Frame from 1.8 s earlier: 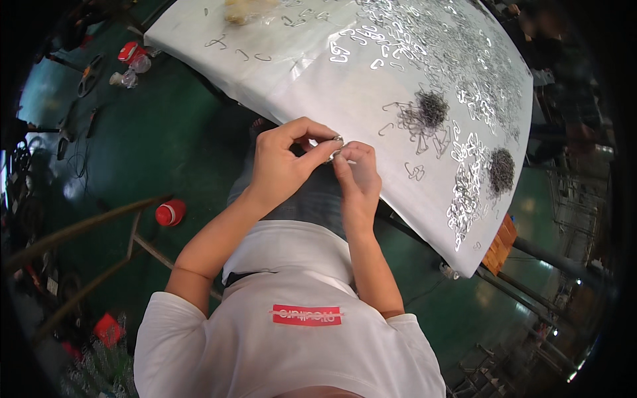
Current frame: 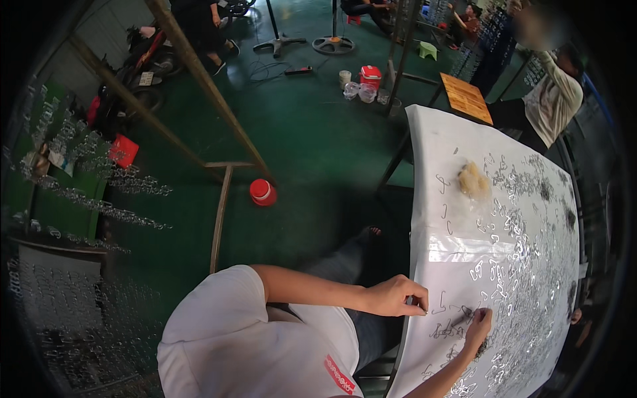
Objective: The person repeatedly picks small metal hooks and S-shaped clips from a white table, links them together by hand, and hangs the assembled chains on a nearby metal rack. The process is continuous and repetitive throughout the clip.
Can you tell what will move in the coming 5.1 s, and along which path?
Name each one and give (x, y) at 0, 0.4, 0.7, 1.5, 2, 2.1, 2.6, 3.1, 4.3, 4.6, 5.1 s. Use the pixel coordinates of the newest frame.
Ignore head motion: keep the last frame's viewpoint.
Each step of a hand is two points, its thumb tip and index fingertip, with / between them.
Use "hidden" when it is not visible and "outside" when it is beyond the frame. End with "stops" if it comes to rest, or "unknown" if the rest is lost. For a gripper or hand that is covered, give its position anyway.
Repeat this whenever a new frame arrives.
chain of linked metal hooks and clips: (411, 301) (408, 294) (409, 299) (413, 305) (412, 307) (411, 309) (421, 308) (417, 299) (418, 305) (417, 310) (421, 313)
thin wire hook: (480, 314) (434, 312) (425, 316) hidden hidden hidden hidden hidden hidden hidden hidden
flat silver S-shaped clip: hidden (477, 271) (477, 271) (479, 268) (445, 279) (441, 290) (438, 310) hidden hidden hidden hidden
flat silver S-shaped clip: hidden hidden hidden hidden (482, 266) (482, 266) (482, 266) (482, 266) (482, 266) (479, 265) (450, 315)
left hand: (420, 315)/(424, 309) (417, 304)/(421, 300) (415, 306)/(420, 302) (470, 266)/(476, 266) (445, 269)/(448, 267) (437, 281)/(441, 278) (422, 306)/(429, 301) (419, 303)/(424, 300) (473, 262)/(481, 253) (475, 268)/(480, 261) (438, 309)/(446, 305)
right hand: (478, 312)/(477, 311) (440, 315)/(438, 313) (428, 318)/(429, 318) (411, 314)/(413, 315) (415, 313)/(417, 313) (415, 313)/(417, 313) (420, 314)/(422, 313) (456, 310)/(458, 313) (421, 317)/(424, 317) (418, 317)/(420, 317) (424, 317)/(426, 317)

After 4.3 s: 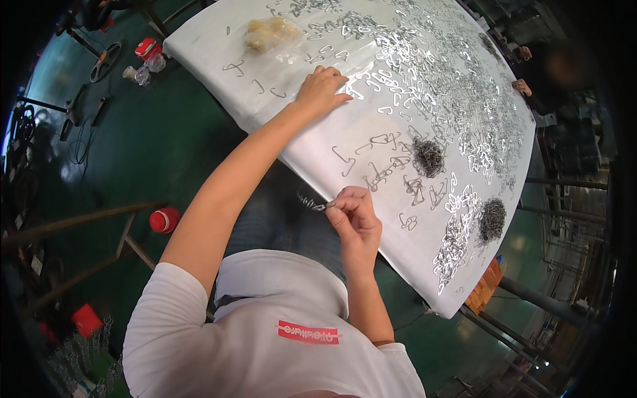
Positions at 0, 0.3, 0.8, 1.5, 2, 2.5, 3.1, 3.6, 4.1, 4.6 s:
chain of linked metal hooks and clips: (312, 203) (318, 205) (328, 202) (317, 193) (314, 193) (318, 195) (333, 198) (331, 187) (324, 196) (318, 190)
flat silver S-shaped clip: (354, 94) (351, 97) (343, 191) hidden hidden hidden hidden hidden hidden hidden
thin wire hook: hidden hidden hidden (360, 145) (339, 197) hidden hidden hidden hidden hidden
flat silver S-shaped clip: hidden hidden (356, 96) (356, 96) (356, 96) (356, 96) (342, 86) (337, 180) (330, 188) hidden
left hand: (346, 97)/(346, 83) (352, 101)/(352, 91) (334, 187)/(338, 176) (318, 195)/(322, 185) (320, 195)/(321, 188) (321, 154)/(324, 146) (340, 86)/(340, 85) (326, 173)/(329, 166) (322, 187)/(322, 180) (311, 192)/(310, 184)
right hand: (328, 210)/(331, 206) (327, 210)/(330, 207) (334, 203)/(337, 200) (364, 145)/(365, 142) (347, 192)/(347, 189) (338, 193)/(343, 190) (320, 194)/(327, 192) (329, 194)/(338, 191) (326, 199)/(334, 196) (401, 142)/(400, 137)

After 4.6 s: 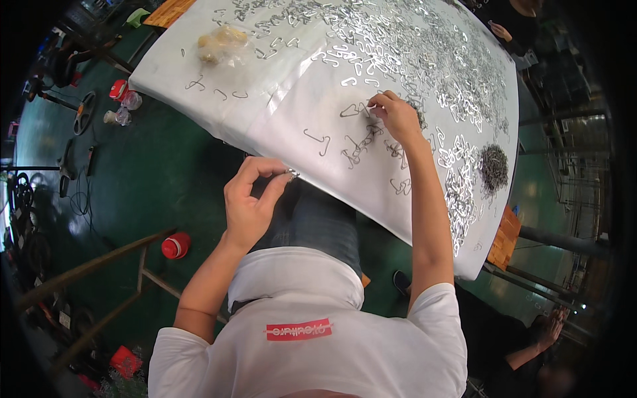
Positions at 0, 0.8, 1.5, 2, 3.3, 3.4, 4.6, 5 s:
chain of linked metal hooks and clips: (292, 173) (285, 172) (290, 179) (286, 183) (283, 173) (283, 172) (276, 179) (276, 177)
thin wire hook: (370, 108) (305, 170) hidden hidden hidden hidden hidden hidden
flat silver S-shaped clip: hidden hidden hidden (347, 83) (280, 161) (280, 164) hidden hidden
left hand: (285, 177)/(281, 170) (289, 174)/(287, 167) (299, 123)/(300, 115) (350, 88)/(341, 82) (273, 167)/(275, 155) (272, 167)/(274, 155) (266, 179)/(264, 175) (270, 182)/(270, 175)
right hand: (374, 110)/(373, 105) (315, 161)/(315, 159) (302, 175)/(307, 172) (291, 190)/(296, 185) (288, 181)/(296, 180) (288, 182)/(295, 179) (324, 82)/(340, 59) (364, 82)/(362, 77)

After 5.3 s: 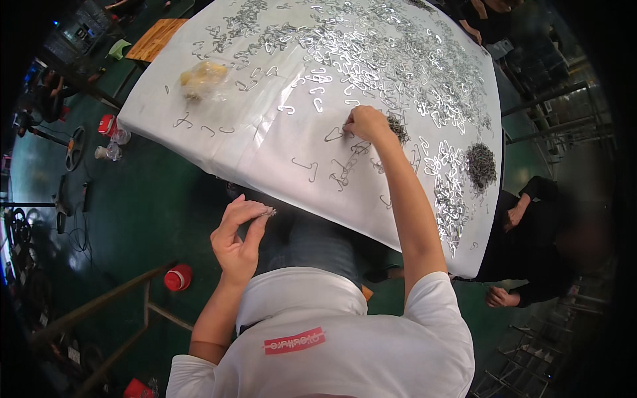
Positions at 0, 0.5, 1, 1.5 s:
thin wire hook: (348, 130) (339, 161) (279, 205) hidden
left hand: (264, 216)/(263, 210) (264, 216)/(266, 207) (271, 216)/(263, 199) (263, 137)/(264, 128)
right hand: (349, 127)/(354, 124) (337, 143)/(336, 145) (282, 203)/(282, 203) (279, 220)/(281, 215)

